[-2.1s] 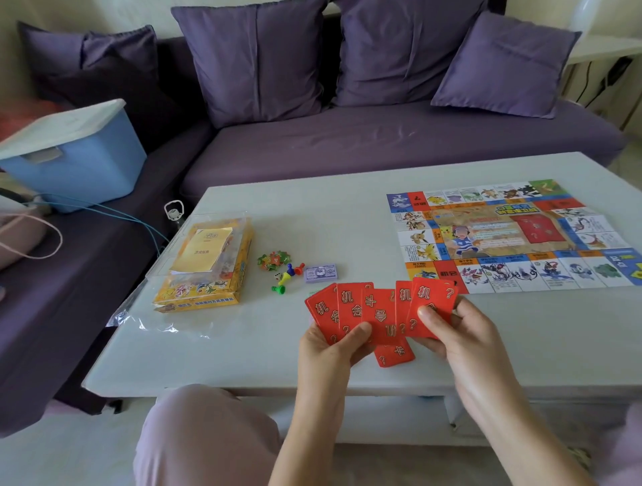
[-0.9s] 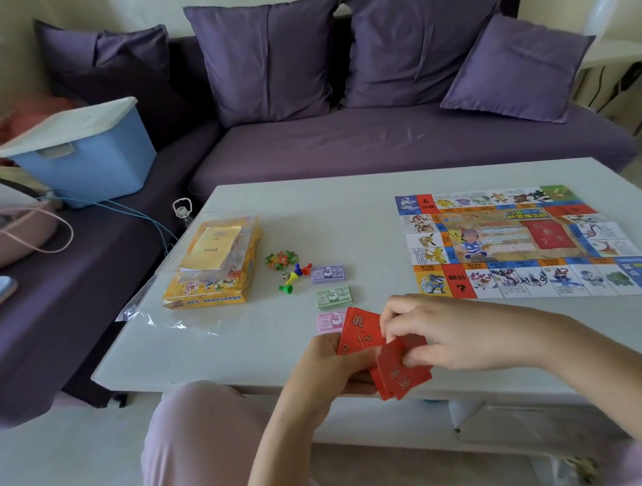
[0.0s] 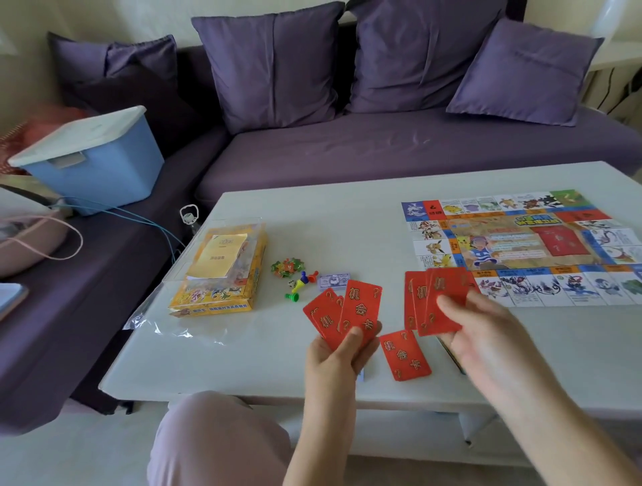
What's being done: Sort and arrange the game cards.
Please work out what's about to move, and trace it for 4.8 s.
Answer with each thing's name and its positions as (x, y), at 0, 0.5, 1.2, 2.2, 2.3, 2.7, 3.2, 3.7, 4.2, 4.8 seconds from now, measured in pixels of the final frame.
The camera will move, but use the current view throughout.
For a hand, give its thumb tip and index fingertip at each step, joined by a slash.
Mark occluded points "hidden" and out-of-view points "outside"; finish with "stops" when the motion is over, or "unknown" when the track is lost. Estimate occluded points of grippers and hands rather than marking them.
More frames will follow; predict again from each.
bunch of red chance cards: (437, 300) (410, 330) (408, 329) (453, 327) (435, 331) (403, 350) (399, 358) hidden hidden hidden
blue and yellow character cards: hidden hidden hidden (344, 326) (350, 334) (368, 347) (366, 344) (363, 324) (396, 335) (417, 325)
left hand: (357, 328)/(362, 317) (410, 357)/(423, 335) (390, 337)/(403, 328) (342, 327)/(358, 322) (345, 337)/(355, 333) (363, 354)/(372, 348) (364, 350)/(375, 346) (361, 330)/(368, 320) (376, 330)/(388, 326) (376, 333)/(382, 331)
right hand: (432, 299)/(421, 285) (419, 330)/(405, 318) (421, 338)/(404, 320) (446, 323)/(445, 314) (435, 333)/(436, 313) (398, 350)/(412, 315) (412, 378)/(383, 334) (390, 314)/(386, 313) (398, 332)/(398, 335) (417, 321)/(411, 321)

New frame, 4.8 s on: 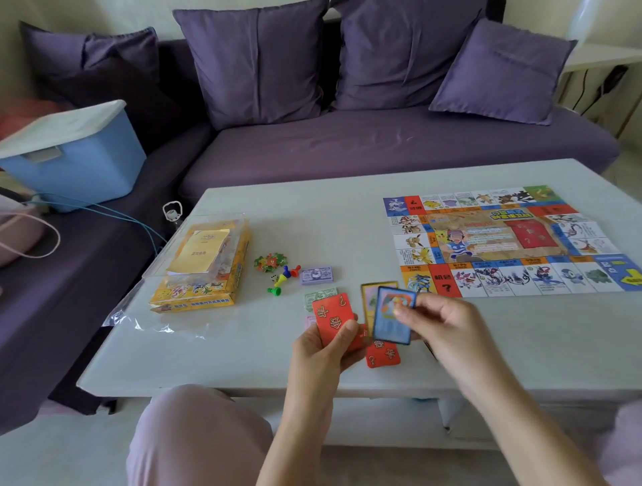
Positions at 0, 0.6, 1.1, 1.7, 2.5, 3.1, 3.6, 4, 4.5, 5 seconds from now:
bunch of red chance cards: (336, 319) (351, 328) (359, 320) (353, 317) (367, 313) (369, 321) (371, 307) (366, 325) (382, 332) (379, 347)
blue and yellow character cards: (391, 314) (438, 332) (437, 336) (434, 344) (434, 344) (434, 344) (434, 344) (434, 344) (434, 344) hidden
blue-bordered Pikachu card: hidden hidden hidden hidden (314, 321) (324, 329) (340, 326) (335, 329) (307, 326) (307, 326)
left hand: (353, 323)/(359, 321) (347, 329)/(360, 327) (362, 324)/(373, 319) (348, 318)/(347, 315) (344, 324)/(338, 323) (320, 314)/(342, 328) (339, 314)/(350, 313) (346, 316)/(354, 315) (303, 316)/(316, 310) (304, 326)/(316, 308)
right hand: (392, 311)/(387, 310) (429, 332)/(445, 323) (368, 329)/(376, 339) (388, 301)/(386, 308) (359, 303)/(355, 302) (355, 316)/(351, 313) (369, 307)/(365, 295) (357, 312)/(334, 271) (374, 333)/(366, 316) (392, 365)/(346, 343)

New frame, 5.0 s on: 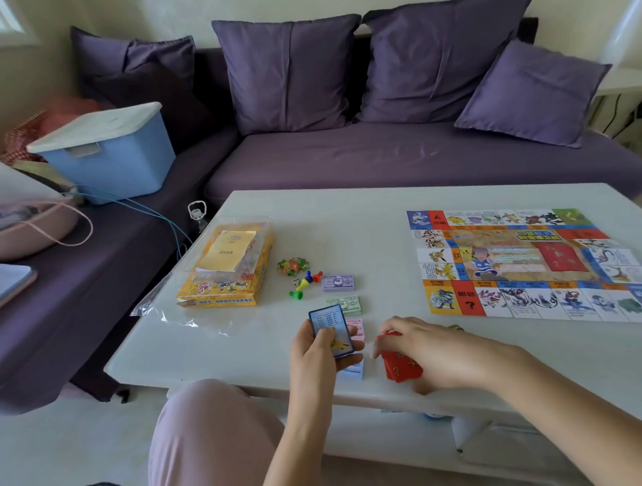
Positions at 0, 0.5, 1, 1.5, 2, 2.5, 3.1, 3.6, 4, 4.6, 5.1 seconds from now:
red chance card deck: (401, 363) (398, 355) (411, 357) (404, 350) (405, 352) (407, 352) (409, 357) (410, 361) (411, 356) (414, 334) (383, 306)
blue-bordered Pikachu card: (331, 332) (339, 322) (451, 331) (457, 348) hidden hidden hidden hidden hidden hidden hidden
character card deck: (467, 360) (467, 360) (467, 360) (467, 360) (450, 345) (475, 341) (497, 340) (532, 336) (525, 337) (525, 333) (469, 333)
left hand: (328, 332)/(341, 315) (344, 333)/(349, 312) (398, 333)/(406, 330) (408, 360)/(417, 358) (404, 356)/(407, 354) (404, 345)/(396, 349) (423, 346)/(383, 322) (429, 361)/(390, 333) (431, 364)/(390, 334) (442, 344)/(429, 311) (402, 297)/(392, 297)
right hand: (413, 378)/(368, 351) (380, 359)/(369, 333) (449, 323)/(437, 303) (449, 330)/(450, 305) (451, 350)/(437, 324) (476, 360)/(461, 324) (492, 349)/(468, 328) (495, 339)/(506, 314) (490, 338)/(500, 313) (491, 332)/(505, 312) (445, 336)/(452, 321)

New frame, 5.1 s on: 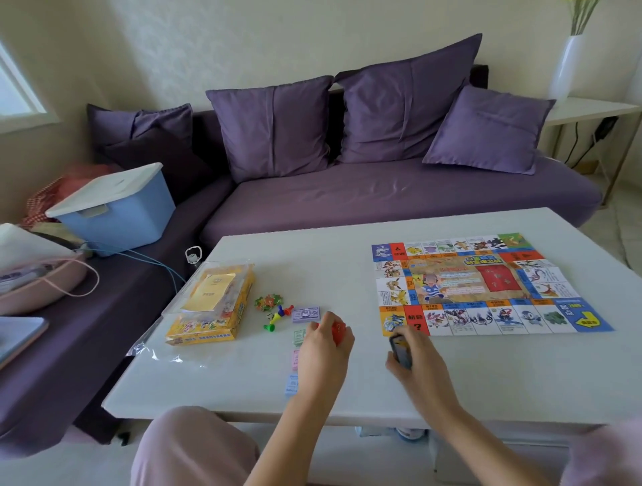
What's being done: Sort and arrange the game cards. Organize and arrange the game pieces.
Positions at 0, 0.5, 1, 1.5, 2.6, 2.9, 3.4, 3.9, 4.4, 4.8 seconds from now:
red chance card deck: (338, 333) (262, 365) (267, 385) stops
character card deck: (401, 351) (350, 358) (354, 351) stops
green star tokens: (269, 302) (269, 302) (269, 302) (269, 302) (271, 300) (268, 306) (285, 292) (297, 289) (291, 292) (290, 288)
orange star tokens: hidden hidden hidden (254, 282) (254, 282) (263, 283) (275, 291) stops
left hand: (345, 324)/(339, 324) (269, 364)/(268, 358) (255, 327)/(254, 315) (257, 300)/(257, 289) (255, 310)/(273, 295) (254, 310)/(269, 289) (265, 303)/(277, 282) (278, 296)/(286, 285) (275, 295)/(284, 284) (280, 296)/(292, 288)
right hand: (387, 355)/(390, 342) (340, 382)/(341, 356) (327, 350)/(335, 336) (288, 288)/(281, 282) (290, 294)/(286, 284) (287, 292)/(280, 291) (292, 293)/(284, 292) (302, 290)/(293, 286) (292, 292)/(290, 290) (290, 286)/(292, 284)

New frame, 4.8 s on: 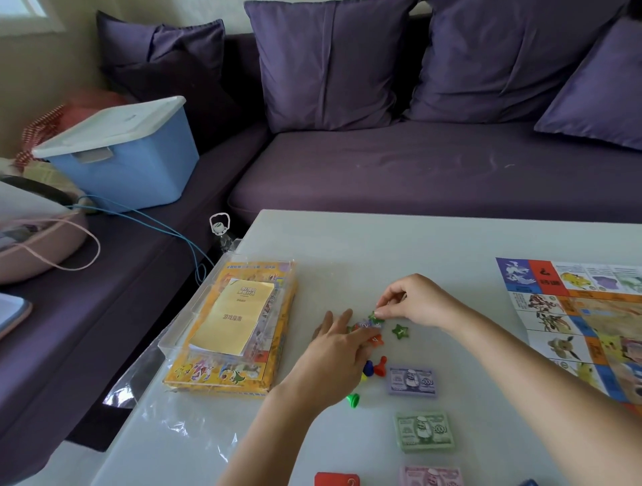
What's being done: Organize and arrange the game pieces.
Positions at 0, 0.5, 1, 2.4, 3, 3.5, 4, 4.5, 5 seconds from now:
green star tokens: (374, 319) (370, 306) (339, 348) (344, 332) (335, 339) (330, 338) (338, 313) (336, 325) (331, 313)
orange star tokens: (375, 341) (375, 341) (363, 340) (352, 340) stops
left hand: (366, 339)/(380, 320) (344, 332)/(361, 313) (309, 332)/(321, 294) (306, 323)/(328, 310) (294, 345)/(319, 338) (291, 338)/(310, 331) (299, 344)/(328, 329) (310, 338)/(328, 326) (311, 341)/(329, 330)
right hand: (374, 315)/(376, 311) (360, 300)/(376, 302) (359, 331)/(346, 325) (385, 315)/(345, 306) (362, 318)/(323, 325) (352, 326)/(310, 340) (370, 317)/(330, 326) (373, 325)/(334, 333) (365, 314)/(326, 314)

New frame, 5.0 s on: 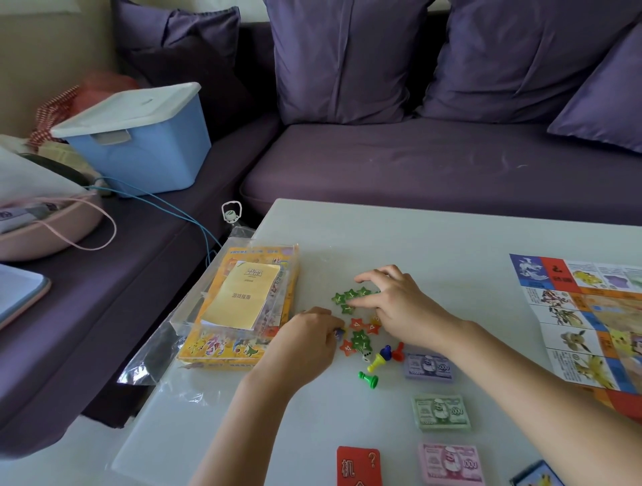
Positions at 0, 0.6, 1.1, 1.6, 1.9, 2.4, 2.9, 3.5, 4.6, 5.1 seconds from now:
orange star tokens: (365, 326) (373, 326) (388, 318) stops
left hand: (332, 324)/(348, 314) (337, 328)/(350, 316) (336, 328)/(348, 326) (335, 323)/(344, 321) (344, 307)/(332, 289) (344, 296)/(335, 283) (359, 305)/(334, 285) (356, 302)/(341, 278) (333, 302)/(332, 286) (324, 300)/(326, 289)
right hand: (383, 301)/(344, 300) (397, 315)/(360, 325) (393, 310)/(351, 327) (388, 276)/(363, 278) (390, 299)/(391, 281) (359, 284)/(353, 276) (409, 313)/(410, 289) (358, 278)/(361, 277) (356, 296)/(340, 281) (343, 295)/(353, 285)

